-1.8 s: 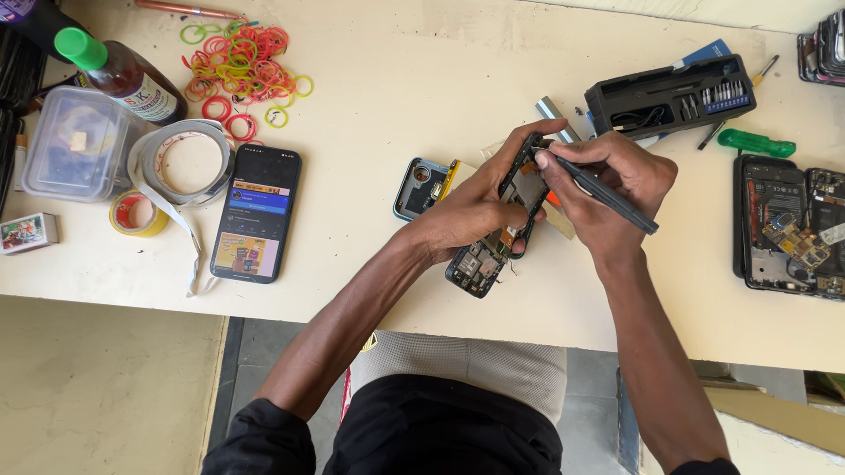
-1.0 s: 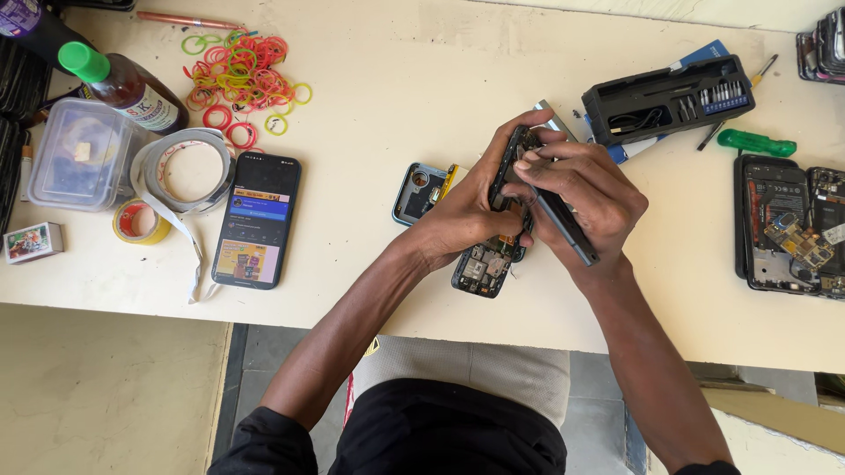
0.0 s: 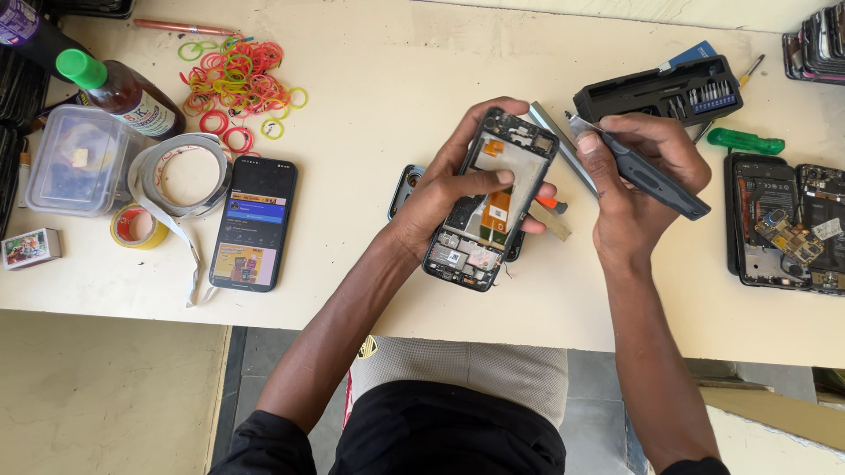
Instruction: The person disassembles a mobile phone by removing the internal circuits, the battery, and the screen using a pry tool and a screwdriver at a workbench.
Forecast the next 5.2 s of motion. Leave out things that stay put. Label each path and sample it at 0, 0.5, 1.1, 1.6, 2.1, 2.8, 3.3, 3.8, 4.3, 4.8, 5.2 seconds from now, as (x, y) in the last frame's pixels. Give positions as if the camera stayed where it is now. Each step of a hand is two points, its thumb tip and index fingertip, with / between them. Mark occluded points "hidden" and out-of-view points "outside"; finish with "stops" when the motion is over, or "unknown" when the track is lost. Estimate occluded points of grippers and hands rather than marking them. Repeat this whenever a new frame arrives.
opened phone frame with orange flex cable: (491, 199) (495, 197) (487, 200) (483, 201) (479, 202) (473, 209) (473, 210) (473, 213) (483, 217) (507, 207) (510, 206)
black-handled pry tool with metal blade: (640, 169) (633, 181) (623, 188) (606, 190) (612, 188) (624, 172) (626, 172) (629, 174) (636, 168) (606, 194) (595, 197)
left hand: (512, 184)/(522, 99) (520, 172)/(519, 103) (527, 184)/(542, 132) (516, 183)/(535, 144) (521, 188)/(535, 146) (527, 194)/(538, 160) (528, 196)/(536, 163) (526, 201)/(537, 165) (522, 184)/(521, 147) (525, 180)/(527, 127) (535, 177)/(534, 130)
right hand: (583, 136)/(603, 135) (570, 150)/(595, 146) (563, 163)/(582, 147) (548, 160)/(566, 157) (546, 159)/(564, 150) (547, 178)/(562, 161) (550, 181)/(564, 164) (551, 187)/(566, 166) (561, 161)/(581, 148) (545, 159)/(562, 154) (538, 159)/(556, 154)

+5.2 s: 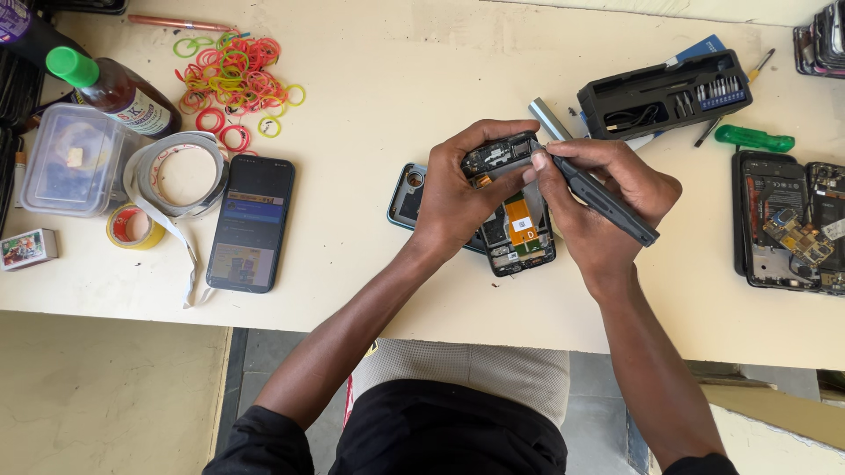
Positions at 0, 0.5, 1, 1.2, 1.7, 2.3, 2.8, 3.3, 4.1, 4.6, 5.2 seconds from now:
opened phone frame with orange flex cable: (511, 205) (514, 195) (515, 202) (515, 204) (516, 206) (515, 209) (517, 208) (512, 209) (517, 227) (515, 227) (503, 221)
black-handled pry tool with metal blade: (598, 195) (629, 180) (640, 156) (640, 155) (649, 157) (647, 154) (636, 167) (621, 176) (677, 138) (584, 156) (569, 193)
left hand: (537, 175)/(536, 127) (544, 160)/(547, 123) (554, 168)/(546, 131) (553, 165)/(545, 137) (551, 166)/(544, 137) (547, 167)/(539, 149) (550, 167)/(540, 144) (539, 164)/(533, 143) (543, 183)/(539, 159) (534, 164)/(539, 146) (541, 179)/(544, 159)
right hand: (540, 157)/(558, 151) (557, 143)/(573, 142) (562, 149)/(574, 140) (564, 152)/(574, 143) (564, 152)/(575, 142) (570, 151)/(579, 142) (560, 159)/(573, 145) (554, 156)/(563, 143) (600, 144)/(621, 124) (556, 186)/(579, 128) (561, 161)/(542, 157)

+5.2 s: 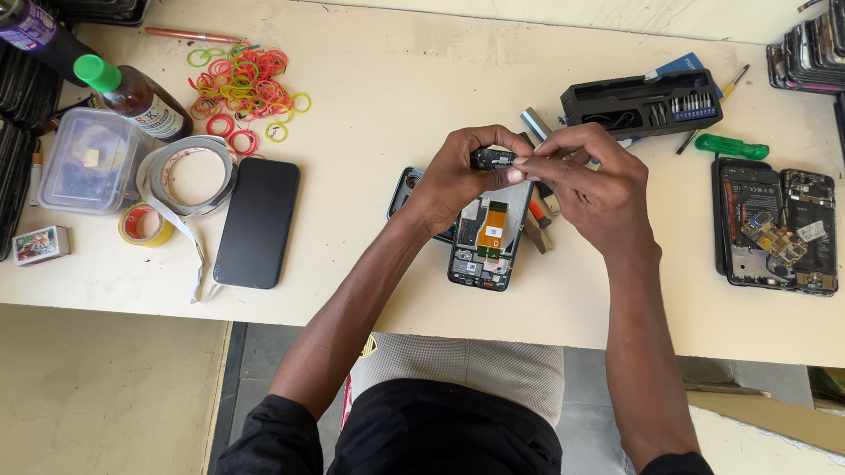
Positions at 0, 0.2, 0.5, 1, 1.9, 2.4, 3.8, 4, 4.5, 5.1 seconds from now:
opened phone frame with orange flex cable: (491, 219) (497, 218) (498, 219) (490, 208) (418, 160) (424, 167) (481, 191) (489, 194) (487, 199) (476, 182)
black-handled pry tool with metal blade: (531, 156) (531, 156) (531, 156) (531, 156) (531, 156) (531, 156) (600, 121) (596, 134) (601, 127) (516, 181)
small square metallic phone component: hidden hidden hidden (558, 131) (481, 180) (464, 205) hidden hidden hidden hidden
left hand: (526, 179)/(528, 160) (529, 185)/(533, 155) (522, 175)/(515, 146) (516, 161)/(499, 126) (442, 108)/(421, 83) (450, 117)/(437, 92) (507, 154)/(512, 118) (512, 152)/(514, 125) (509, 141)/(511, 129) (436, 99)/(485, 97)
right hand: (543, 161)/(525, 157) (538, 158)/(534, 149) (535, 152)/(541, 138) (569, 144)/(565, 140) (506, 186)/(501, 180) (492, 203)/(479, 194) (573, 129)/(580, 122) (560, 139)/(586, 119) (577, 129)/(593, 112) (526, 182)/(531, 178)

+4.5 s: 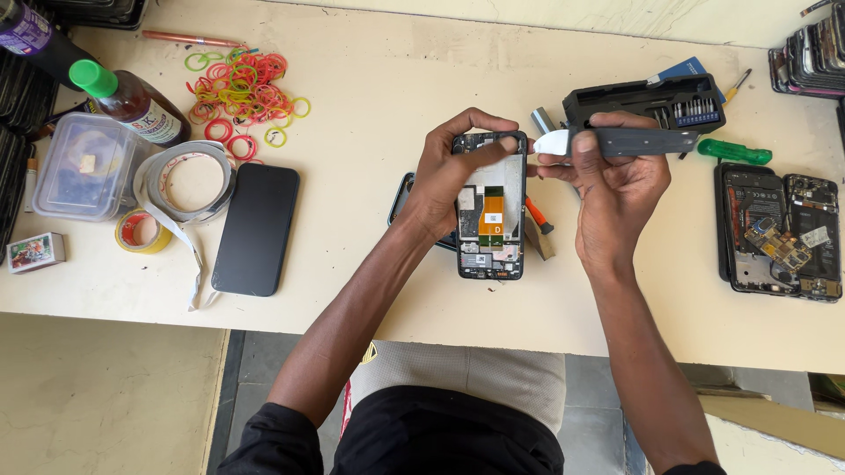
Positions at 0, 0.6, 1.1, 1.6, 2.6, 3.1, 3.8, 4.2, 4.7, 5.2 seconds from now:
opened phone frame with orange flex cable: (490, 205) (479, 187) (456, 134) (503, 196) (481, 167) (484, 181) (488, 195) (490, 199) stops
black-handled pry tool with metal blade: (615, 141) (524, 188) hidden hidden (529, 190) (669, 79) (640, 149) (616, 168) (621, 167) (603, 177)
left hand: (513, 145)/(514, 134) (438, 103)/(488, 101) (364, 108)/(381, 72) (461, 99)/(512, 97) (474, 69)/(520, 78) (474, 100)/(541, 98) (522, 148)/(537, 122) (530, 157)/(537, 126) (538, 164)/(547, 136) (534, 169)/(539, 141)
right hand: (581, 134)/(598, 117) (529, 186)/(534, 182) (531, 190)/(526, 139) (577, 156)/(575, 124) (535, 202)/(540, 186) (604, 112)/(620, 97) (568, 136)/(586, 120) (551, 150)/(569, 143) (558, 148)/(578, 139) (546, 154)/(565, 142)

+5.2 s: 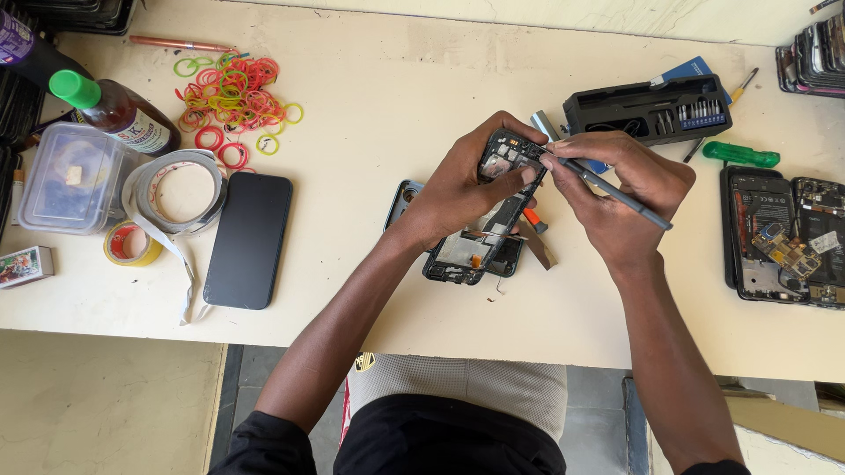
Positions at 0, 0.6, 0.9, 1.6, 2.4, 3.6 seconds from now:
opened phone frame with orange flex cable: (486, 207) (476, 213) (476, 217) (498, 204) (533, 205) (523, 212)
black-handled pry tool with metal blade: (607, 189) (599, 184) (617, 170) (638, 184) (610, 201) (613, 195)
left hand: (534, 173)/(539, 144) (529, 178)/(526, 150) (537, 178)/(527, 159) (528, 153)/(526, 128) (539, 172)/(529, 146) (536, 165)/(525, 147)
right hand: (547, 158)/(566, 146) (539, 164)/(551, 151) (543, 169)/(558, 155) (570, 146)/(591, 140) (550, 160)/(575, 152) (546, 165)/(562, 156)

